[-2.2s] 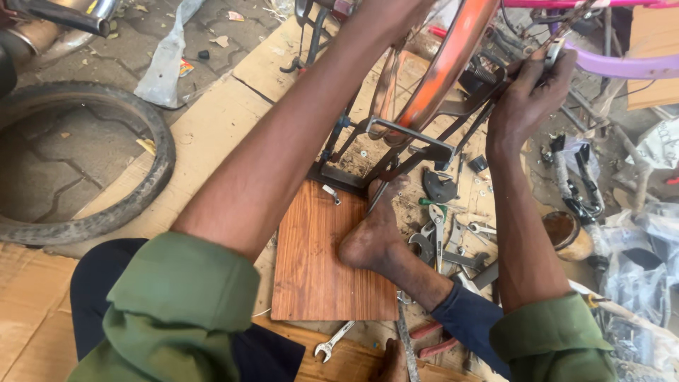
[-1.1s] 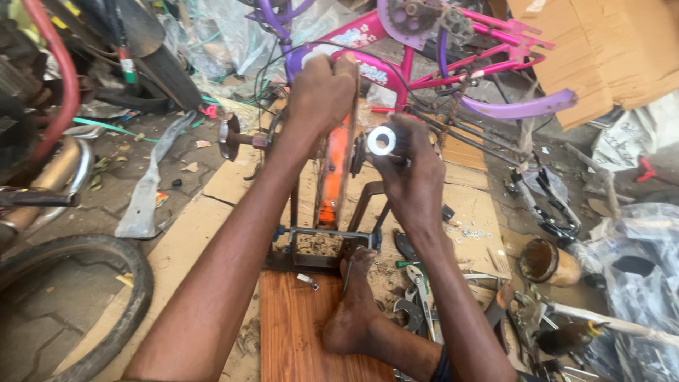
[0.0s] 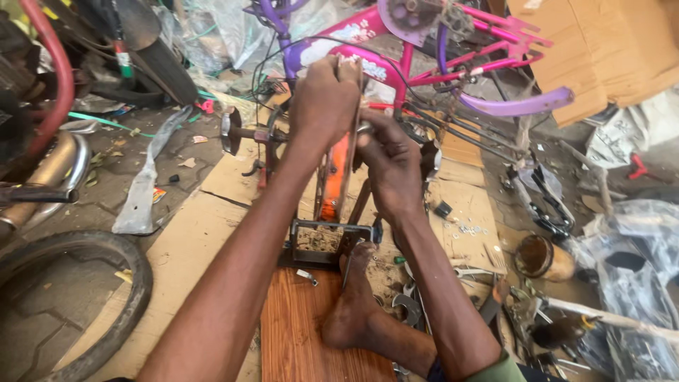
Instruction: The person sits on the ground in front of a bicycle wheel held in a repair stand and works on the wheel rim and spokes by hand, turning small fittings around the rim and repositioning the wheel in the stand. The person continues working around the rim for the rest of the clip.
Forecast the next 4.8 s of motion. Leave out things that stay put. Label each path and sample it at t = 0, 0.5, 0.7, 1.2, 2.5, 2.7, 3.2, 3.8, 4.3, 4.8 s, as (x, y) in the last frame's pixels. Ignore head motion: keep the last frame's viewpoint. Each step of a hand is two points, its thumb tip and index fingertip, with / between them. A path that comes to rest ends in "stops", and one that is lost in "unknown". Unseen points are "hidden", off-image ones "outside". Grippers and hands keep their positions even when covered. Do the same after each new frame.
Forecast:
orange bicycle wheel rim with spokes: (338, 145) (338, 145) (338, 144) (339, 144) (345, 143) (345, 141) (344, 138) (346, 143) (343, 142) (351, 141)
small round silver spoke wrench: (364, 129) (362, 139) (362, 142) hidden (367, 117) (369, 116) (373, 112) hidden hidden hidden
left hand: (345, 63)/(347, 80) (348, 60)/(345, 77) (346, 60)/(346, 76) (346, 61)/(348, 77) (348, 61)/(352, 74) (349, 60)/(354, 81) (341, 83)/(347, 86) (347, 101)/(345, 87) (336, 83)/(341, 89) (346, 77)/(345, 66)
right hand: (356, 139)/(356, 109) (360, 148)/(364, 134) (360, 145)/(365, 133) (363, 129)/(352, 134) (356, 146)/(371, 138) (340, 152)/(351, 144) (362, 134)/(375, 105) (365, 90)/(353, 92) (352, 114)/(362, 110) (343, 97)/(343, 76)

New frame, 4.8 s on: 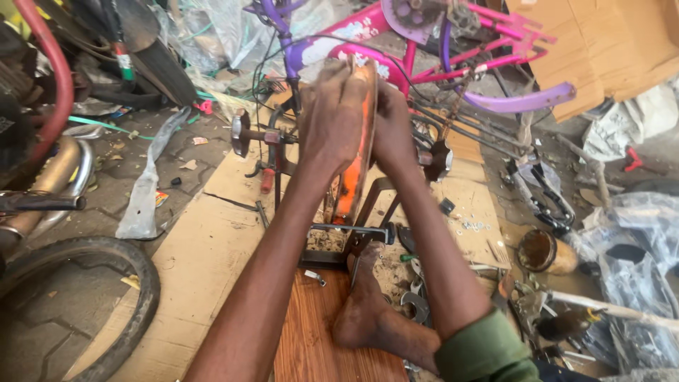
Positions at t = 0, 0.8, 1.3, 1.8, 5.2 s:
left hand: (354, 77)/(350, 65) (362, 51)/(354, 66) (365, 71)/(362, 90) (359, 51)/(347, 55) unknown
right hand: (348, 96)/(347, 76) (380, 84)/(381, 90) (385, 146)/(398, 122) (374, 120)/(360, 121) (431, 103)/(441, 111)

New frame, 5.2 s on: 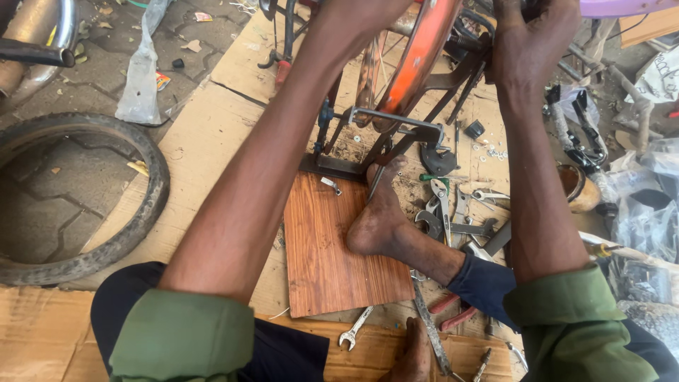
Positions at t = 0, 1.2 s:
right hand: outside outside/(510, 16)

